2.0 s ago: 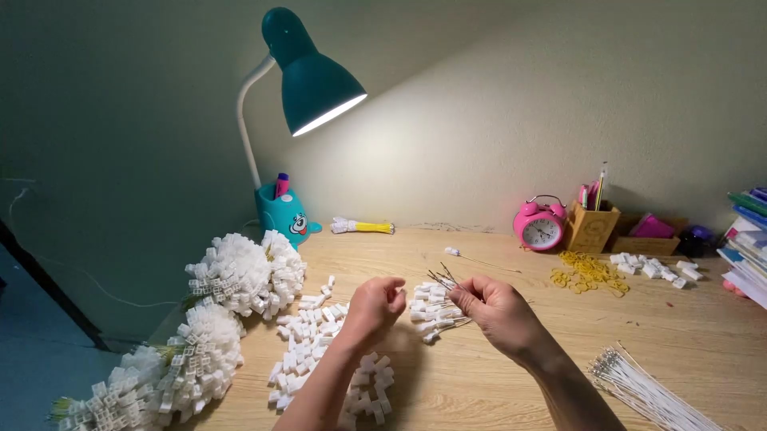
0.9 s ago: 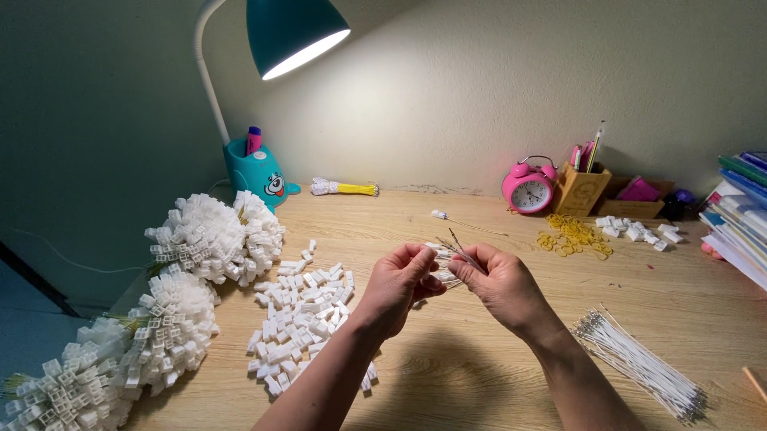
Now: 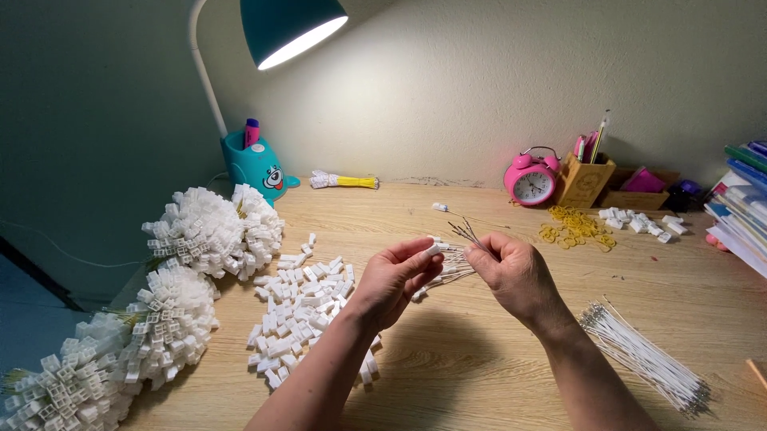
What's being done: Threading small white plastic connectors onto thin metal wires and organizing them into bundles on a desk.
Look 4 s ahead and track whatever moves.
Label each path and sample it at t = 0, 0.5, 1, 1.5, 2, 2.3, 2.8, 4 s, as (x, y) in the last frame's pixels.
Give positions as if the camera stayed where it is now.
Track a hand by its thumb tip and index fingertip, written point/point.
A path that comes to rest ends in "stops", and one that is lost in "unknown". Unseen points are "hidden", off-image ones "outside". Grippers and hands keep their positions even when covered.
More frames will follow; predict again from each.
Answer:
bunch of thin wires: (473, 239) (473, 243) (474, 243) (475, 243) (466, 247) (463, 250) (467, 241) (454, 256)
right hand: (466, 251)/(466, 261) (466, 257)/(466, 265) (467, 259)/(467, 264) (465, 259)/(463, 260) (460, 260)/(460, 258) (457, 260)/(458, 262) (464, 245)/(460, 255) (450, 260)/(451, 271)

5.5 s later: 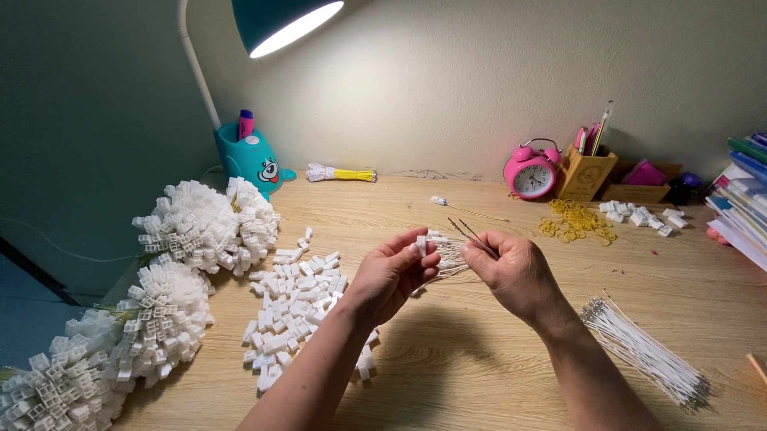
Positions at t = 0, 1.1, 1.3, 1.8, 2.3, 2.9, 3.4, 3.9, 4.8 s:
bunch of thin wires: (476, 241) (465, 246) (468, 242) (466, 243) (472, 242) (468, 242) (460, 245) (503, 223) (483, 232)
small white plastic connector: (422, 244) (428, 244) (431, 243) (434, 245) (433, 247) (435, 248) (439, 251) (433, 258) hidden
left hand: (418, 247)/(424, 230) (423, 240)/(423, 231) (424, 242)/(423, 233) (425, 241)/(424, 233) (425, 245)/(425, 237) (427, 247)/(428, 238) (431, 248)/(432, 240) (434, 255)/(432, 243) (309, 230)/(313, 235)
right hand: (463, 254)/(466, 262) (460, 257)/(463, 264) (460, 257)/(459, 260) (460, 253)/(462, 258) (461, 256)/(462, 262) (462, 255)/(462, 259) (457, 254)/(456, 257) (487, 221)/(480, 232) (476, 238)/(471, 246)

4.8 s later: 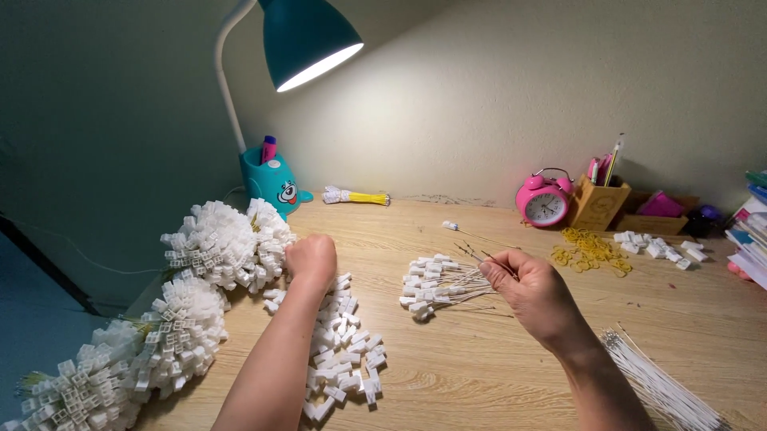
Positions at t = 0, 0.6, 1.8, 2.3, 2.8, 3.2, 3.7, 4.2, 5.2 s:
bunch of thin wires: (491, 260) (477, 277) (481, 271) (481, 272) (473, 277) (471, 276) (508, 248) (475, 256) (458, 274)
small white plastic connector: hidden (439, 273) (436, 269) (438, 271) (440, 274) (442, 277) (430, 282) (443, 312) (443, 312)
left hand: (322, 252)/(326, 256) (445, 272)/(446, 271) (436, 270)/(435, 261) (438, 272)/(435, 263) (442, 275)/(438, 266) (444, 277)/(441, 270) (439, 289)/(435, 272) (345, 280)/(346, 281) (437, 267)/(441, 267)
right hand: (485, 265)/(480, 273) (470, 281)/(466, 293) (471, 278)/(475, 290) (472, 279)/(474, 292) (466, 288)/(463, 293) (464, 285)/(461, 289) (498, 251)/(488, 257) (476, 265)/(473, 278) (455, 278)/(454, 283)

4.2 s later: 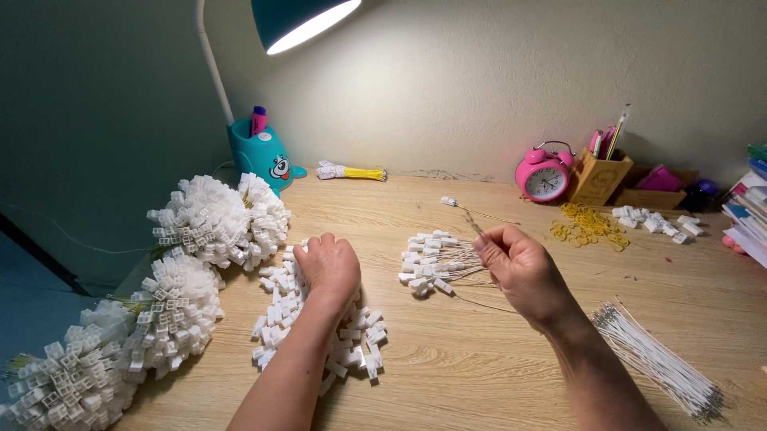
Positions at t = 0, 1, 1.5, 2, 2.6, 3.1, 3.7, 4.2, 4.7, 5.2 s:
bunch of thin wires: (478, 230) (461, 248) (497, 235) (491, 240) (487, 241) (477, 244) (467, 247) (498, 219) (464, 243) (462, 248)
small white plastic connector: hidden (437, 243) (437, 245) (445, 250) (448, 250) (448, 253) (450, 257) hidden hidden hidden
small white plastic connector: hidden hidden (368, 261) (368, 261) (368, 261) (368, 261) (368, 261) (392, 256) (416, 250) (441, 245)
left hand: (343, 256)/(343, 257) (439, 242)/(442, 242) (440, 250)/(446, 236) (446, 260)/(449, 240) (445, 251)/(444, 232) (445, 256)/(445, 236) (445, 257)/(447, 241) (388, 264)/(393, 257) (398, 241)/(410, 230) (441, 245)/(445, 241)
right hand: (480, 239)/(476, 252) (458, 252)/(456, 258) (474, 248)/(476, 252) (473, 254)/(480, 264) (473, 259)/(477, 269) (468, 257)/(467, 263) (466, 257)/(461, 266) (503, 226)/(495, 237) (471, 248)/(470, 260) (462, 254)/(457, 257)

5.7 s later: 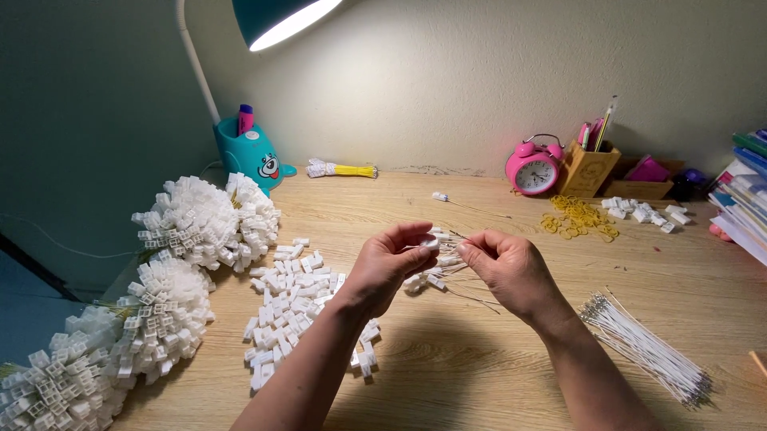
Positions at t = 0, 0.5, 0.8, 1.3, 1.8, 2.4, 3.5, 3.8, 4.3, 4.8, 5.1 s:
bunch of thin wires: (465, 239) (461, 244) (462, 244) (461, 248) (458, 248) (450, 248) (453, 241) stops
left hand: (433, 250)/(430, 224) (438, 253)/(432, 223) (432, 250)/(428, 222) (437, 254)/(434, 225) (437, 258)/(432, 226) (435, 258)/(429, 226) (308, 250)/(316, 259) (307, 259)/(310, 268) (320, 252)/(324, 254) (422, 249)/(427, 236) (421, 244)/(427, 233)

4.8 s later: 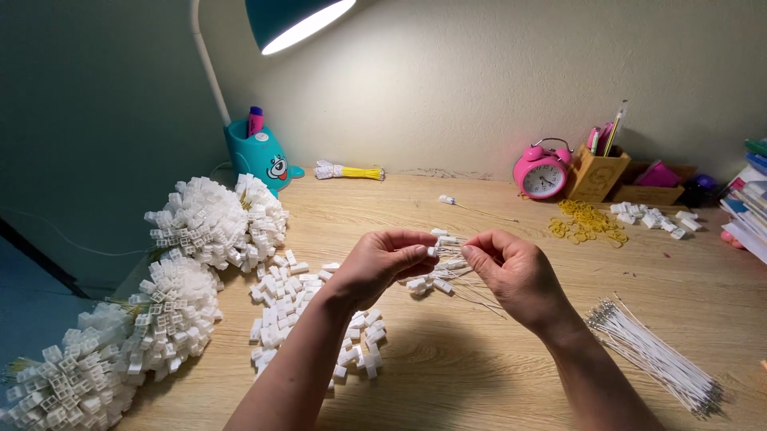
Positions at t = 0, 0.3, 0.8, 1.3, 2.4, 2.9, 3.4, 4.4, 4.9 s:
right hand: (466, 249)/(459, 249) (467, 250)/(461, 252) (465, 250)/(461, 248) (463, 255)/(462, 254) (462, 256)/(462, 254) (466, 256)/(465, 255) (464, 255)/(463, 254) (455, 261)/(456, 260) (460, 266)/(454, 260)

